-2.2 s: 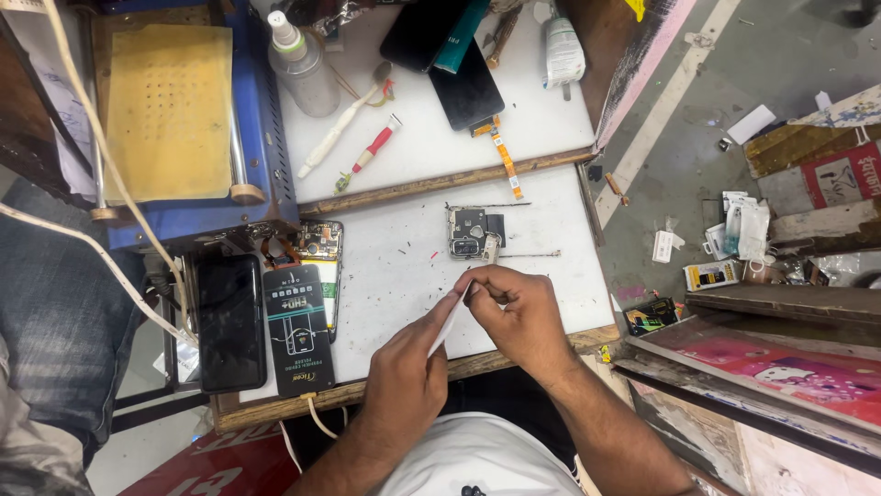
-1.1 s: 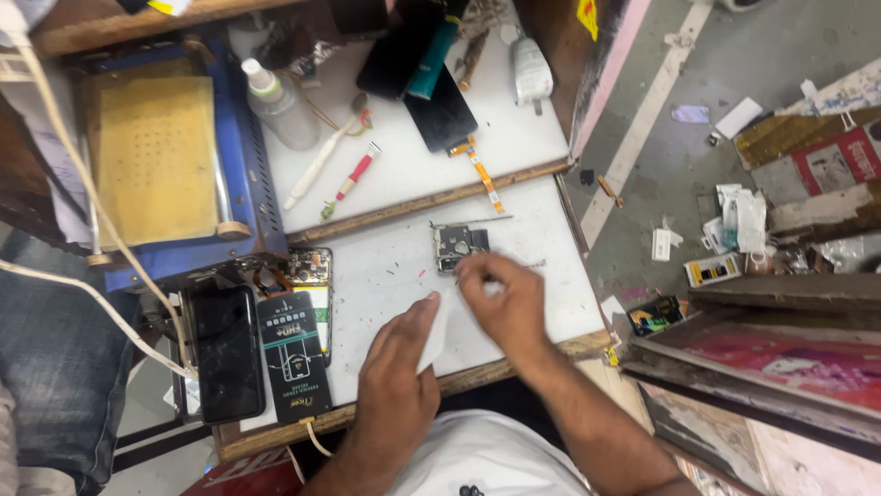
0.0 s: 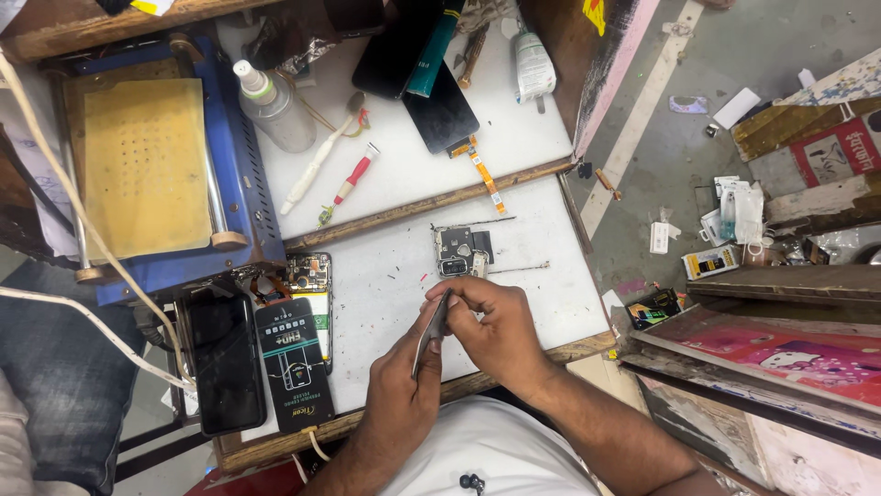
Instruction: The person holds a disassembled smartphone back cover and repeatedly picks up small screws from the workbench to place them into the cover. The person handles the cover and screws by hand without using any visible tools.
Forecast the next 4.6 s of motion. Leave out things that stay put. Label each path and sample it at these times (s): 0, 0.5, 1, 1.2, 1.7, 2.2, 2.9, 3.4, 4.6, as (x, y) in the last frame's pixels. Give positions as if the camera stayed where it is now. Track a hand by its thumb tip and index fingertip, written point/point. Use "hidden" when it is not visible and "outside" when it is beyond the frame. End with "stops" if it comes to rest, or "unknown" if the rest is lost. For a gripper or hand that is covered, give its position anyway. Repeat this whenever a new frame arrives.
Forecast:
gray smartphone back cover: (431, 333) (429, 318) (420, 320) (426, 322) (423, 319) (424, 316) (438, 323) (400, 329) (412, 332)
left hand: (436, 345)/(432, 299) (433, 326)/(432, 279) (420, 335)/(422, 285) (429, 336)/(429, 287) (425, 334)/(429, 290) (422, 340)/(428, 286) (424, 358)/(433, 291) (408, 341)/(410, 315) (411, 333)/(421, 327)
right hand: (454, 301)/(433, 296) (448, 291)/(443, 279) (439, 296)/(436, 288) (441, 290)/(438, 282) (440, 293)/(440, 287) (443, 291)/(440, 281) (449, 295)/(445, 282) (535, 242)/(529, 236) (437, 317)/(441, 314)

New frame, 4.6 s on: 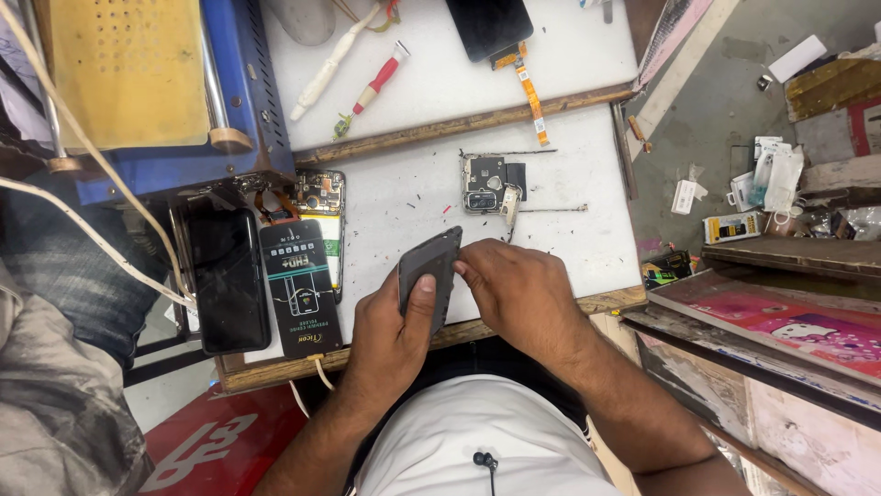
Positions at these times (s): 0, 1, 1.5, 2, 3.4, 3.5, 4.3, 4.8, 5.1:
gray smartphone back cover: (428, 280) (481, 273) (476, 287) (499, 267) (497, 259) (493, 263) (487, 238) (495, 238) (501, 232)
left hand: (427, 281)/(437, 275) (438, 282)/(440, 260) (438, 270)/(437, 289) (449, 288)/(450, 276) (449, 273)/(447, 280) (449, 265)/(441, 282) (456, 220)/(438, 240) (453, 232)/(452, 239) (439, 232)/(446, 224)
right hand: (459, 266)/(464, 263) (483, 270)/(473, 263) (473, 285)/(468, 280) (484, 271)/(481, 271) (474, 265)/(471, 271) (468, 271)/(465, 277) (464, 244)/(464, 235) (475, 242)/(470, 245) (484, 243)/(479, 246)

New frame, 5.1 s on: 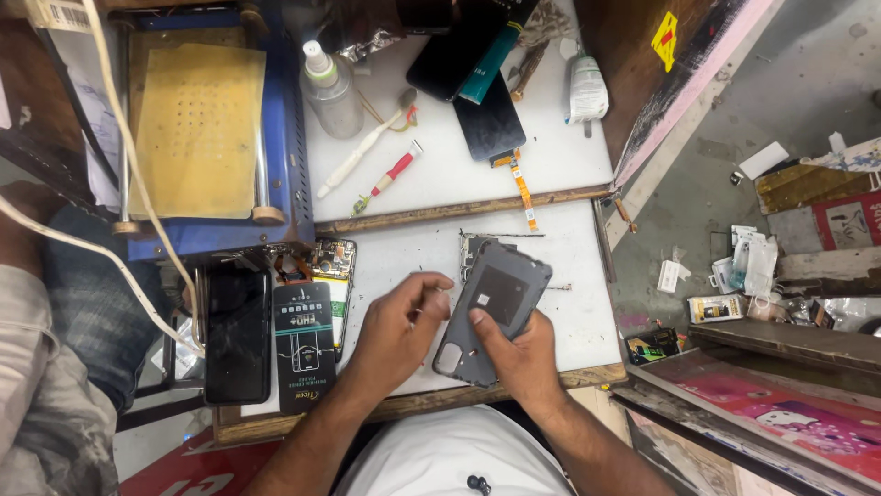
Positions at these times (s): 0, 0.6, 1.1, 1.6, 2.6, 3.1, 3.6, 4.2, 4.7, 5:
gray smartphone back cover: (491, 310) (481, 320) (482, 322) (487, 320) (481, 322) (491, 322) (503, 306) (510, 296) (498, 294) (489, 295)
left hand: (436, 306)/(443, 299) (456, 291)/(444, 312) (459, 292)/(443, 318) (453, 314)/(458, 309) (454, 293)/(450, 311) (460, 311)/(470, 302) (441, 257)/(437, 243) (453, 326)/(464, 309) (460, 310)/(458, 301) (456, 307)/(449, 308)
right hand: (475, 319)/(471, 321) (466, 325)/(464, 326) (461, 333)/(458, 336) (469, 323)/(464, 325) (465, 329)/(460, 329) (477, 322)/(473, 318) (487, 311)/(482, 312) (492, 299)/(490, 301) (484, 313)/(485, 310) (477, 313)/(480, 306)

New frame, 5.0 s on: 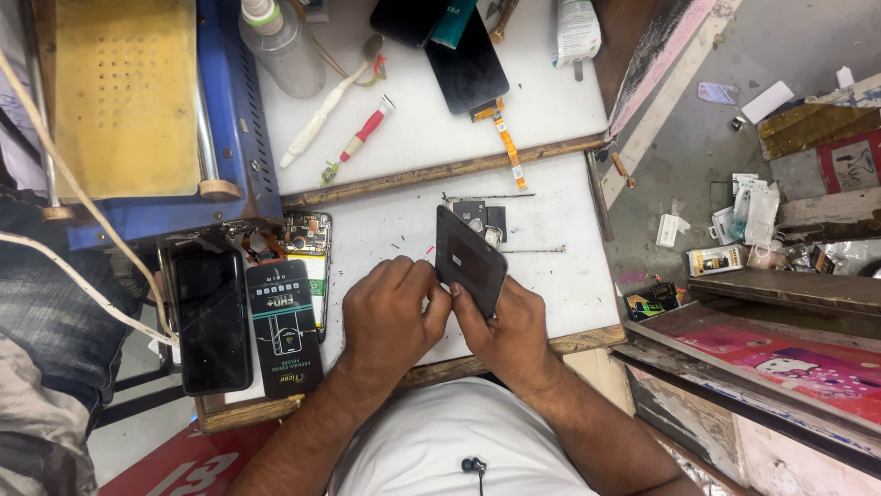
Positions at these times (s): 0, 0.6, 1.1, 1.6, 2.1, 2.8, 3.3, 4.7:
gray smartphone back cover: (469, 267) (524, 236) (467, 283) (480, 275) (476, 274) (474, 279) (473, 266) (531, 229)
left hand: (434, 283)/(426, 285) (430, 301)/(416, 314) (441, 285)/(443, 278) (439, 283)/(446, 282) (437, 285)/(445, 282) (430, 285)/(444, 277) (432, 283)/(429, 276) (448, 312)/(432, 313)
right hand: (458, 288)/(460, 280) (491, 269)/(484, 274) (457, 288)/(460, 278) (459, 284)/(462, 282) (458, 282)/(462, 273) (457, 286)/(459, 272) (461, 279)/(464, 267) (498, 258)/(489, 262)

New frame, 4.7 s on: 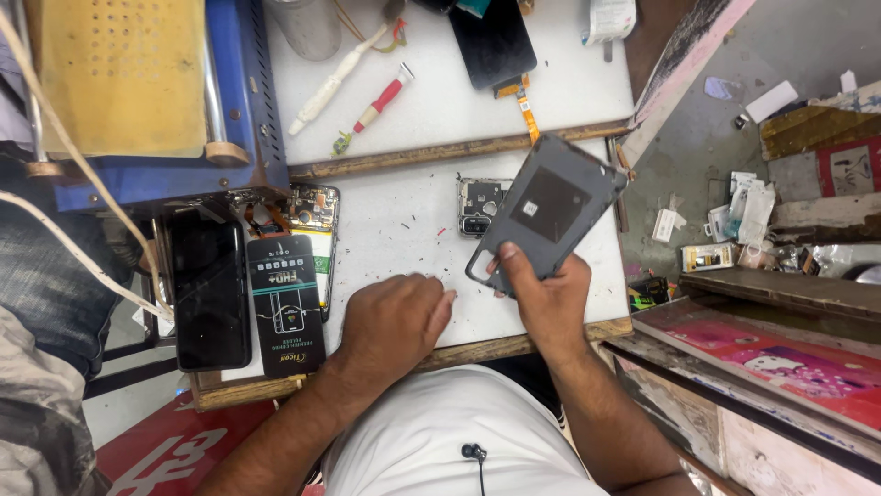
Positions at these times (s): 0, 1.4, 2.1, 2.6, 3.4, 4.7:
gray smartphone back cover: (545, 218) (517, 264) (556, 223) (533, 247) (523, 257) (512, 262)
left hand: (453, 300)/(437, 300) (459, 288)/(470, 280) (444, 279)/(453, 268) (464, 291)/(460, 279) (458, 302)/(461, 301) (447, 302)/(456, 289)
right hand: (509, 247)/(499, 250) (487, 278)/(487, 278) (513, 255)/(504, 255) (495, 271)/(486, 275) (488, 279)/(485, 281) (483, 280)/(483, 277)

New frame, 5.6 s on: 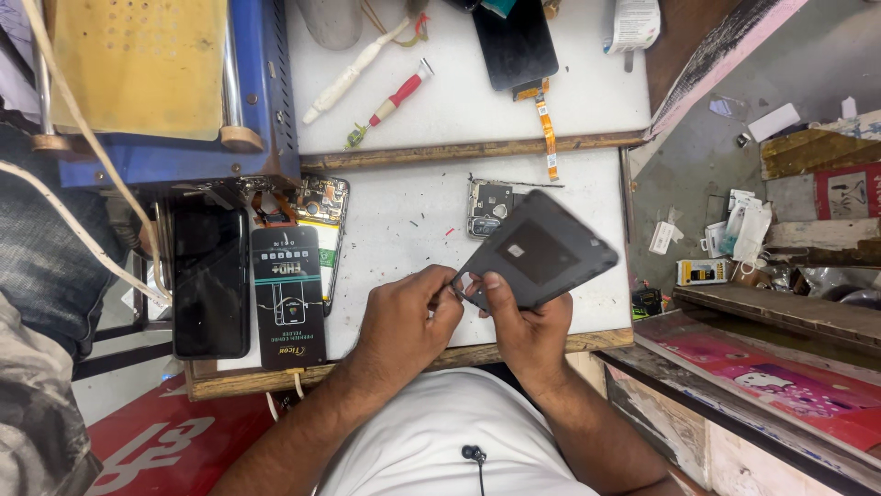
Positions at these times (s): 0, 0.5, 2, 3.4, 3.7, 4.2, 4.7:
gray smartphone back cover: (533, 254) (558, 260) (547, 274) (534, 253) (518, 268) (484, 278) (519, 257)
left hand: (448, 291)/(454, 285) (453, 275)/(452, 274) (455, 300)/(443, 303) (410, 271)/(390, 280) (450, 302)/(447, 288) (452, 297)/(442, 287) (388, 284)/(385, 288)
right hand: (492, 274)/(481, 276) (486, 289)/(484, 272) (473, 312)/(463, 304) (489, 309)/(480, 298) (478, 308)/(471, 297) (470, 311)/(466, 303) (481, 311)/(473, 306)

